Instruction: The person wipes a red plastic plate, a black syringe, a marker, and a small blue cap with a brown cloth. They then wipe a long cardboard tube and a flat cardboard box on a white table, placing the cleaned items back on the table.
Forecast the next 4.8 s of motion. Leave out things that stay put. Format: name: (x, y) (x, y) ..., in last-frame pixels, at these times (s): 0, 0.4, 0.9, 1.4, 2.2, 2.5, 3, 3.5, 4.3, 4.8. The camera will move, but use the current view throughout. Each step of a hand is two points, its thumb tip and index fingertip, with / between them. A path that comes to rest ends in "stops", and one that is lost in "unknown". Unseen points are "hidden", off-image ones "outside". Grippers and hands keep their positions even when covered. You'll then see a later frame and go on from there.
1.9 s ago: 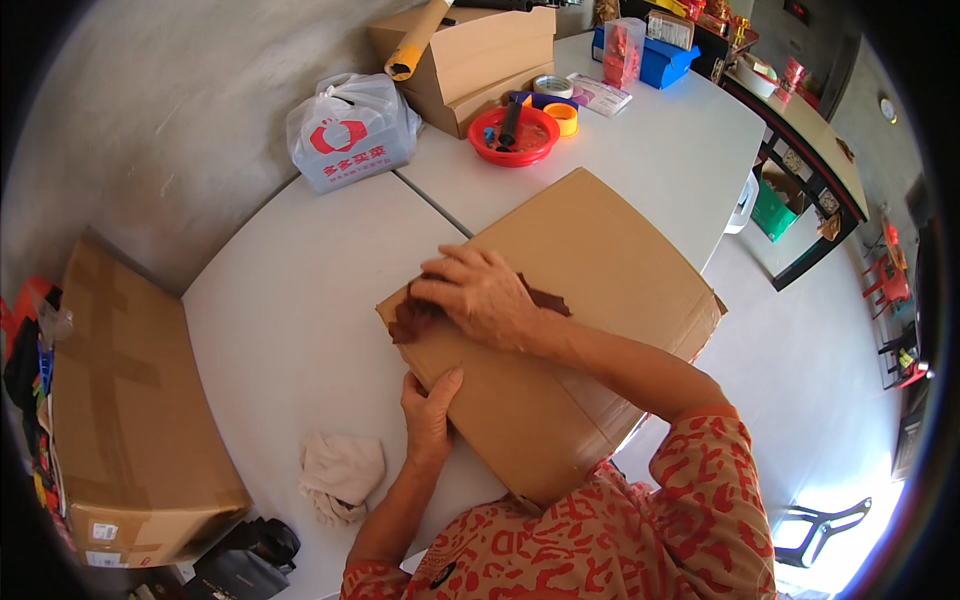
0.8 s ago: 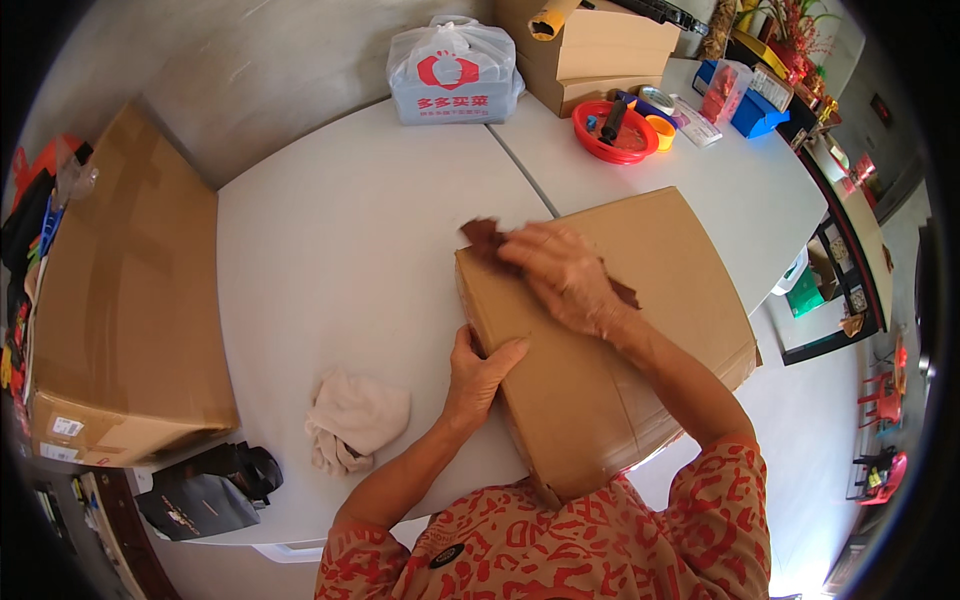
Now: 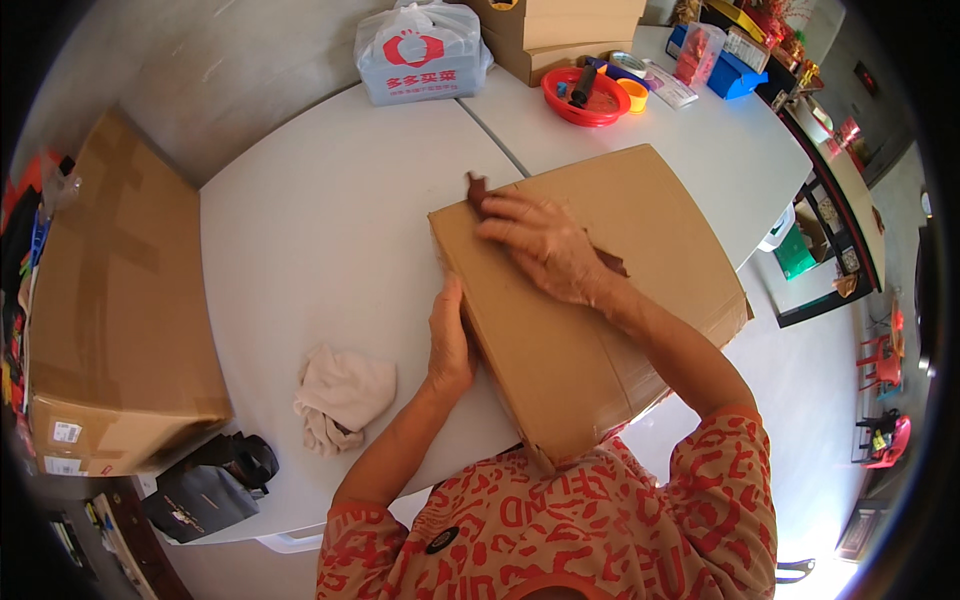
brown cloth: (518, 228) (534, 348) (603, 295) (518, 319) (526, 231) (493, 289) (455, 221) (579, 171) (619, 170) (505, 255)
left hand: (448, 277)/(475, 271) (469, 280)/(475, 274) (473, 283)/(474, 273) (481, 285)/(470, 277) (494, 313)/(450, 270) (505, 319)/(456, 267) (507, 324)/(451, 270) (501, 325)/(450, 273) (491, 328)/(443, 279) (501, 320)/(453, 268)
right hand: (513, 246)/(490, 230) (544, 386)/(518, 366) (611, 299)/(616, 255) (520, 345)/(507, 296) (532, 249)/(521, 216) (506, 299)/(484, 268) (463, 232)/(452, 207) (569, 177)/(565, 156) (612, 178)/(615, 157) (511, 270)/(490, 240)

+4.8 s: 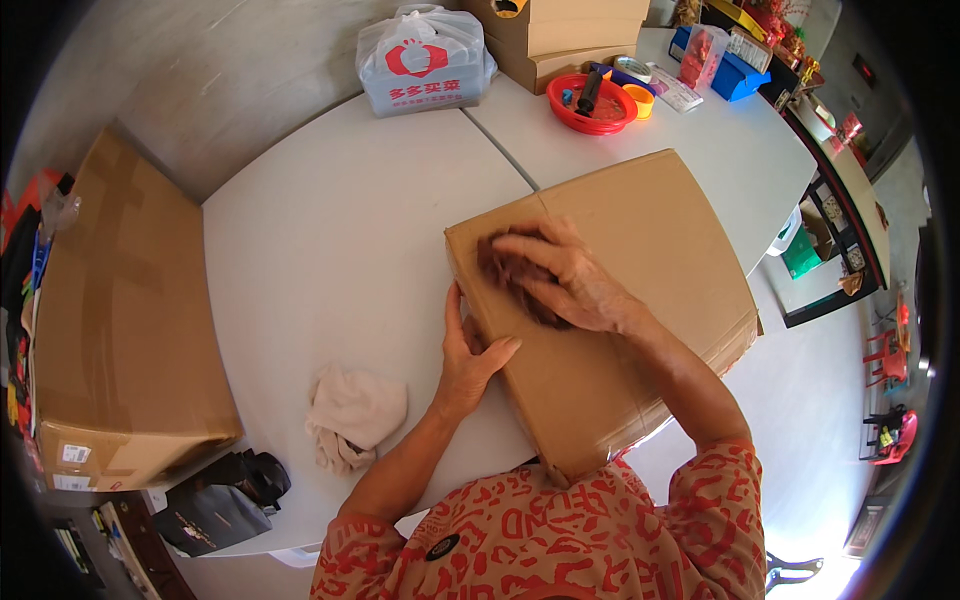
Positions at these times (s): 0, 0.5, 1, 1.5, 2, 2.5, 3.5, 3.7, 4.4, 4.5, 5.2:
large plain brown cardboard box: (603, 304) (602, 306) (604, 300) (601, 298) (589, 291) (594, 293) (576, 313) (585, 310) (589, 315) (588, 311) (584, 309)
brown cloth: (514, 273) (521, 362) (688, 305) (617, 377) (737, 317) (703, 309) (663, 187) (691, 259) (656, 192) (661, 216) (598, 217)
left hand: (511, 339)/(462, 285) (465, 307)/(461, 284) (481, 312)/(467, 287) (463, 298)/(474, 282) (462, 296)/(467, 279) (487, 294)/(460, 273) (454, 303)/(428, 277) (465, 300)/(429, 266) stops
right hand: (521, 288)/(499, 258) (532, 374)/(507, 352) (679, 321)/(694, 293) (614, 398)/(627, 367) (725, 330)/(744, 310) (700, 322)/(711, 297) (663, 190)/(657, 170) (694, 272)/(688, 245) (660, 200)/(653, 175) (664, 231)/(657, 204) (602, 233)/(597, 200)

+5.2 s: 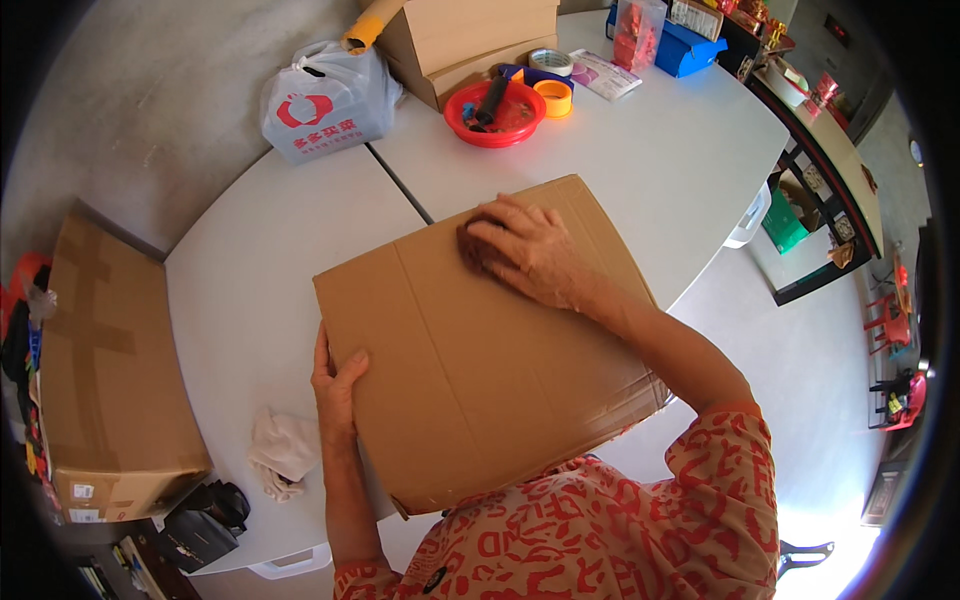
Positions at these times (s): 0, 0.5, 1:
large plain brown cardboard box: (489, 342) (502, 340) (498, 292)
brown cloth: (485, 247) (629, 264) (679, 290)
left hand: (363, 353)/(335, 318) (353, 346)/(349, 327) (295, 380)/(249, 320)
right hand: (492, 263)/(479, 231) (628, 242)/(622, 245) (689, 249)/(673, 248)

